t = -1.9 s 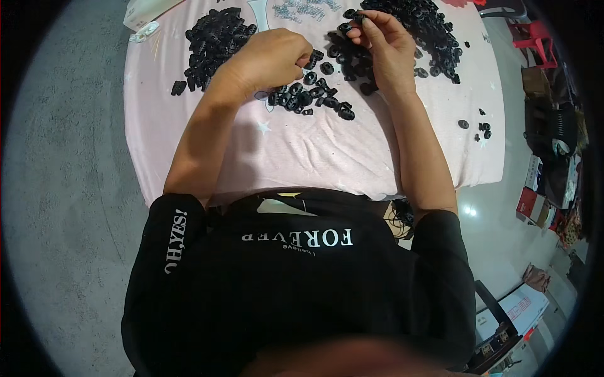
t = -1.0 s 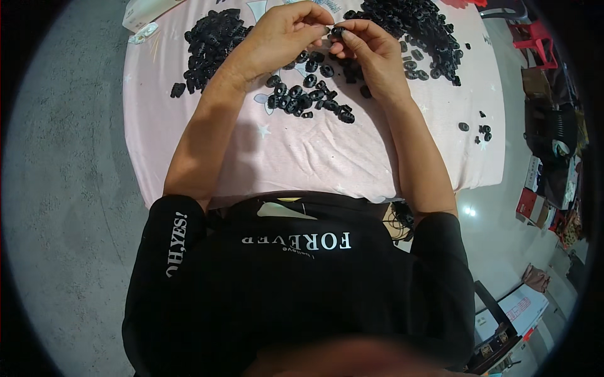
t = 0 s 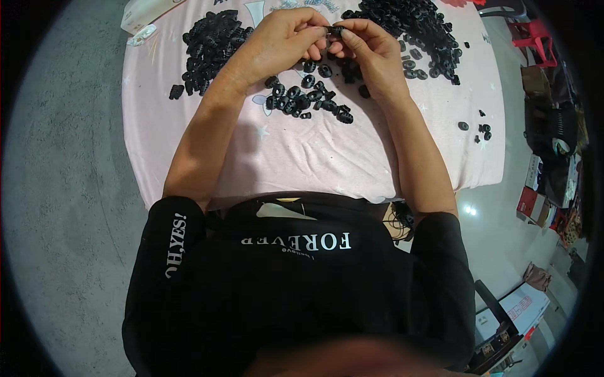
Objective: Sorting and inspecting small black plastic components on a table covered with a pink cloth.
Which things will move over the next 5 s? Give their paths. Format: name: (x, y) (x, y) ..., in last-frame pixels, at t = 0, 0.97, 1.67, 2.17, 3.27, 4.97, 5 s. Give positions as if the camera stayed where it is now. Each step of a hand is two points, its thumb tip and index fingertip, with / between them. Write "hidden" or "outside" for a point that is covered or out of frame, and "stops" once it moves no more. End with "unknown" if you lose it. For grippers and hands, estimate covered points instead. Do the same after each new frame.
left hand: (324, 30)/(331, 35) (328, 29)/(328, 37) (329, 33)/(322, 43) (328, 34)/(322, 48) (327, 31)/(317, 39) (327, 29)/(321, 35) (327, 30)/(322, 35)

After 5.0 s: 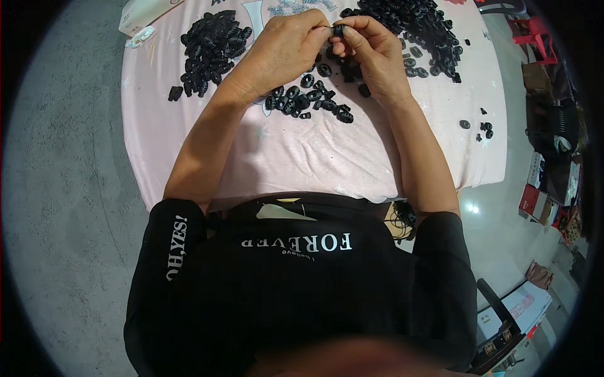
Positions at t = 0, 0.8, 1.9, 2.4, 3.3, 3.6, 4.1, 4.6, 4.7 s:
black oval plastic component: hidden hidden hidden hidden (299, 56) (299, 56) (298, 57) (327, 33) (334, 32)
left hand: (325, 28)/(321, 34) (333, 28)/(331, 38) (348, 49)/(352, 18) (354, 51)/(360, 29) (212, 27)/(212, 22) (247, 20)/(253, 21) (295, 54)/(296, 46) (320, 33)/(322, 32) (322, 27)/(325, 27)
right hand: (346, 30)/(336, 25) (348, 29)/(338, 22) (353, 32)/(343, 22) (354, 33)/(344, 18) (371, 19)/(360, 12) (382, 19)/(373, 13) (378, 21)/(375, 11) (330, 40)/(327, 29) (337, 37)/(332, 27)

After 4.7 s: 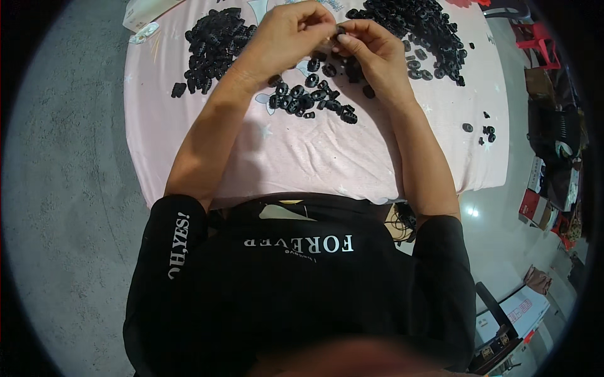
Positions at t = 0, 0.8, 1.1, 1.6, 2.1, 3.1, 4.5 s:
black oval plastic component: (339, 32) (350, 24) (348, 24) (349, 24) (343, 23) hidden hidden
left hand: (327, 26)/(331, 26) (292, 26)/(292, 24) (294, 26)/(292, 26) (292, 15)/(289, 16) (307, 26)/(301, 24) (294, 15)/(300, 9) (339, 20)/(344, 8)
right hand: (342, 37)/(337, 27) (354, 28)/(347, 18) stops

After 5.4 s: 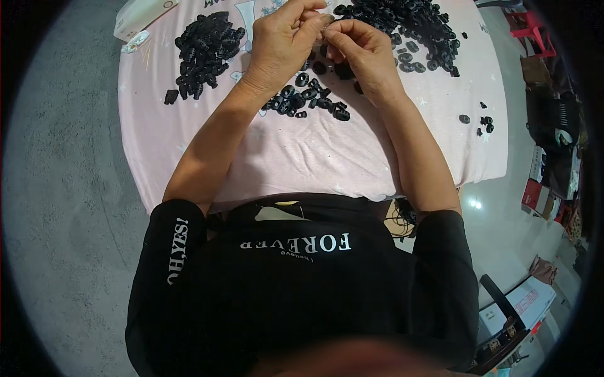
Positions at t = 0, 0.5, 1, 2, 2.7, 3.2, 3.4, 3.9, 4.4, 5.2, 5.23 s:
small metal spring: (323, 30) (327, 27) (330, 25) stops
left hand: (319, 18)/(320, 7) (318, 21)/(326, 15) (316, 19)/(324, 21) (322, 23)/(324, 24) (321, 19)/(324, 40) (321, 21)/(322, 37) (323, 26)/(325, 35) (319, 22)/(321, 18) (324, 25)/(325, 26) stops
right hand: (327, 33)/(322, 35) (332, 29)/(325, 31) (334, 27)/(327, 29) stops

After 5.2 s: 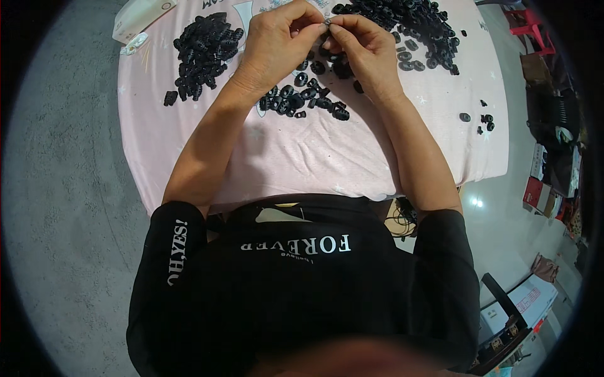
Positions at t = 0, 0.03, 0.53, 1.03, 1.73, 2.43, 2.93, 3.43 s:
small metal spring: (327, 22) (327, 22) (327, 24) (325, 19) (326, 25) (324, 26) (275, 14) (309, 12)
left hand: (321, 26)/(319, 24) (321, 26)/(319, 23) (324, 27)/(320, 17) (324, 26)/(319, 20) (319, 21)/(311, 31) (317, 22)/(316, 22) (272, 15)/(268, 16) (302, 14)/(300, 11)

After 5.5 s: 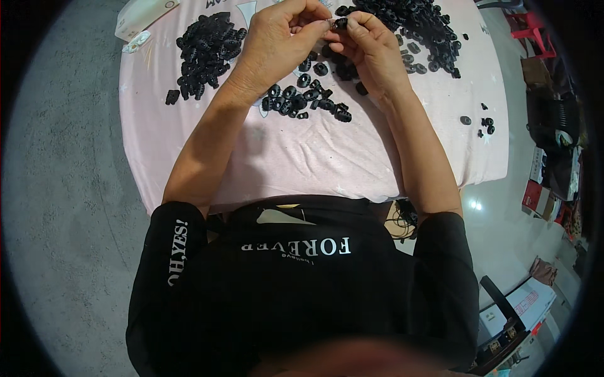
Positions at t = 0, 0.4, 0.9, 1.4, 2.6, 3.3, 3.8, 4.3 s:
left hand: (325, 21)/(330, 19) (325, 25)/(327, 21) (323, 24)/(324, 21) (327, 23)/(333, 15) (275, 41)/(278, 38) (296, 29)/(300, 23) (308, 39)/(315, 34) (303, 40)/(310, 36)
right hand: (354, 21)/(345, 21) (351, 21)/(343, 20) (343, 23)/(335, 20) (351, 21)/(342, 18) (364, 14)/(358, 9) (379, 14)/(374, 9) (367, 15)/(364, 11) (371, 14)/(366, 9)

